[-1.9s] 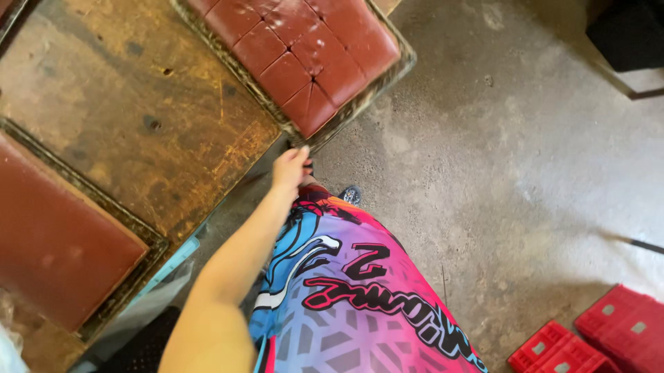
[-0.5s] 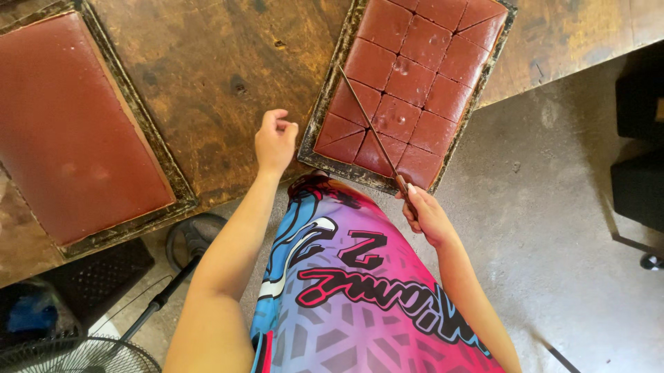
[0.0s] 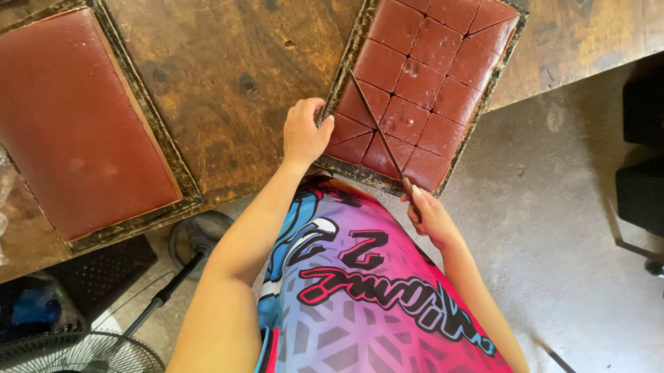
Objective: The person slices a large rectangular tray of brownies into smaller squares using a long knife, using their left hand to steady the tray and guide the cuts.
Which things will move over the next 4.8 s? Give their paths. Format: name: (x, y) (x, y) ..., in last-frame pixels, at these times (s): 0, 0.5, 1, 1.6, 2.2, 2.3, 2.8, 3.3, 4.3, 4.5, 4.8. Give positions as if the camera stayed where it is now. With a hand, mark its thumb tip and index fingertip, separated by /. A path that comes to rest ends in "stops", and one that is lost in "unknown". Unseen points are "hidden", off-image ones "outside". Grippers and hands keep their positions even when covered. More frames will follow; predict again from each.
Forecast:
long knife with wooden handle: (386, 145) (379, 136) (383, 139) (377, 133) (382, 149) (375, 139) (376, 144) (384, 156) (410, 124) (408, 115) (405, 109)
left hand: (329, 119)/(322, 104) (354, 120)/(343, 95) (360, 120)/(345, 88) (364, 123)/(345, 85) (361, 122)/(344, 84) (361, 124)/(342, 87) (357, 122)/(338, 83) (382, 170)/(397, 155) (397, 147)/(400, 99) (396, 135)/(395, 88) (397, 134)/(391, 85)
right hand: (415, 187)/(403, 200) (409, 181)/(396, 193) (414, 189)/(400, 199) (409, 180)/(398, 193) (413, 196)/(402, 210) (406, 182)/(395, 195) (408, 190)/(400, 201) (411, 198)/(404, 209) (437, 176)/(423, 188) (439, 162)/(426, 177) (441, 155)/(427, 171)

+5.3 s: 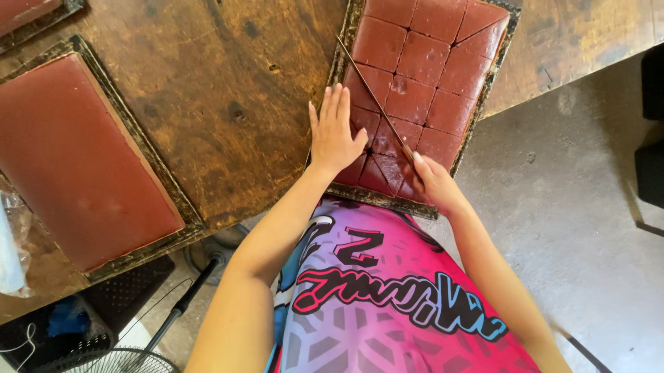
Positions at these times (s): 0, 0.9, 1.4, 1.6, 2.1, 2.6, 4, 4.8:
long knife with wooden handle: (383, 112) (387, 132) (391, 142) (398, 154) (420, 192) (424, 201) (476, 253) (484, 161)
left hand: (363, 131)/(343, 88) (358, 102)/(340, 67) (356, 99)/(336, 65) (354, 99)/(335, 65) (352, 96)/(334, 61) (412, 191)/(436, 164) (430, 183)/(446, 155) (403, 211)/(411, 205)
right hand: (416, 154)/(408, 171) (420, 171)/(412, 190) (426, 186)/(419, 201) (436, 199)/(429, 214) (454, 235)/(443, 248) (455, 239)/(443, 252) (511, 292)/(490, 300) (495, 216)/(476, 220)

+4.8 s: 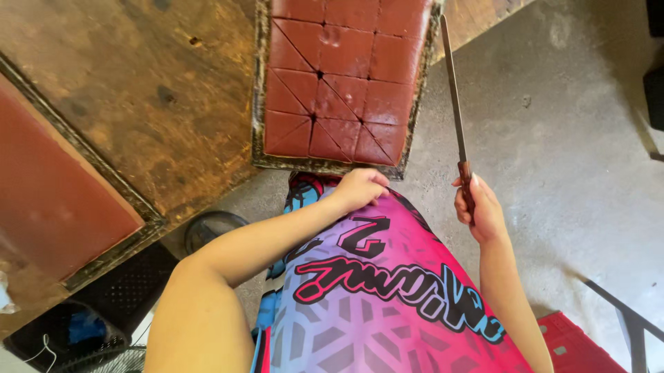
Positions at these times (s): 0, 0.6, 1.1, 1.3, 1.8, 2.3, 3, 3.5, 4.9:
long knife with wooden handle: (458, 119) (476, 141) (450, 205) (434, 209) (445, 214) (481, 261) (424, 48) (323, 19) (343, 45)
left hand: (379, 186)/(388, 179) (388, 158)/(387, 161) (388, 161)/(387, 166) (388, 162)/(387, 167) (387, 161)/(387, 167) (383, 161)/(387, 165) (365, 141)/(371, 128) (295, 70)/(297, 61) outside
right hand: (475, 177)/(457, 185) (487, 196)/(471, 201) (484, 243)/(466, 251) (475, 251)/(460, 259) (483, 248)/(469, 254) (505, 283)/(496, 289) (433, 63)/(417, 80) (377, 71)/(368, 95) (392, 90)/(388, 116)

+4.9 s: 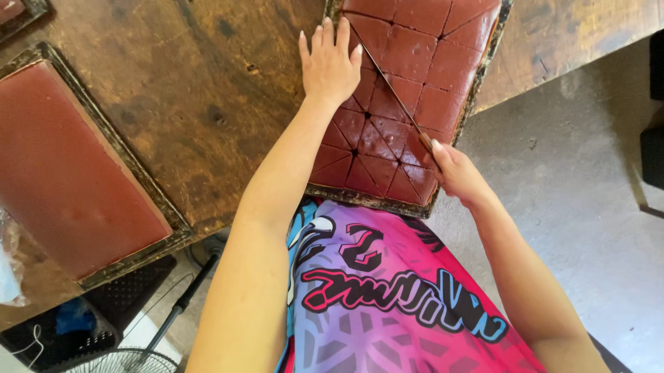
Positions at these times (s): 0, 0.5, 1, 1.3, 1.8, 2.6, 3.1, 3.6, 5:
long knife with wooden handle: (394, 95) (402, 117) (417, 140) (428, 154) (472, 226) (419, 43) (406, 29) (396, 20) (427, 76)
left hand: (356, 50)/(339, 19) (353, 50)/(337, 20) (345, 45)/(326, 14) (422, 166)/(437, 120) (432, 188)/(441, 161) outside outside outside outside
right hand: (436, 143)/(428, 164) (451, 178)/(441, 194) (461, 193)/(450, 205) (461, 194)/(453, 209) (509, 269)/(496, 278) (461, 97)/(446, 118) (452, 81)/(440, 105) (437, 75)/(431, 101) (468, 123)/(458, 140)

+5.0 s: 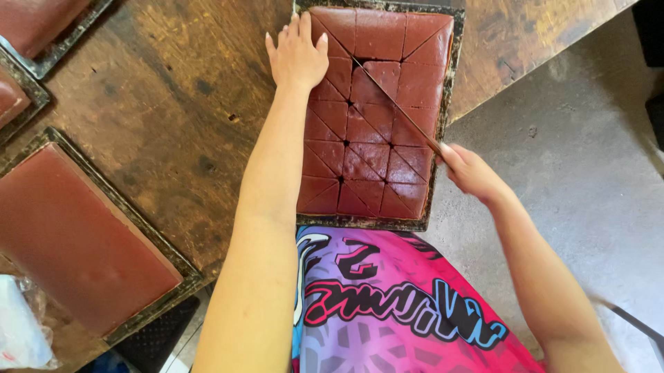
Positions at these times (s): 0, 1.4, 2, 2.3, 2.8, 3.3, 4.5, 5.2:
long knife with wooden handle: (398, 108) (485, 203) (487, 183) (421, 78) (409, 66) (399, 54) (429, 97) (413, 64)
left hand: (322, 36)/(303, 9) (432, 170)/(442, 140) (403, 107)/(396, 69) (356, 30)/(343, 1) (350, 15)/(346, 5) (361, 19)/outside (356, 21)/outside (446, 129)/(458, 83)
right hand: (444, 147)/(438, 162) (509, 225)/(500, 235) (527, 228)/(509, 242) (468, 124)/(456, 145) (455, 105)/(446, 127) (445, 96)/(440, 117) (475, 136)/(467, 156) (463, 119)/(458, 137)

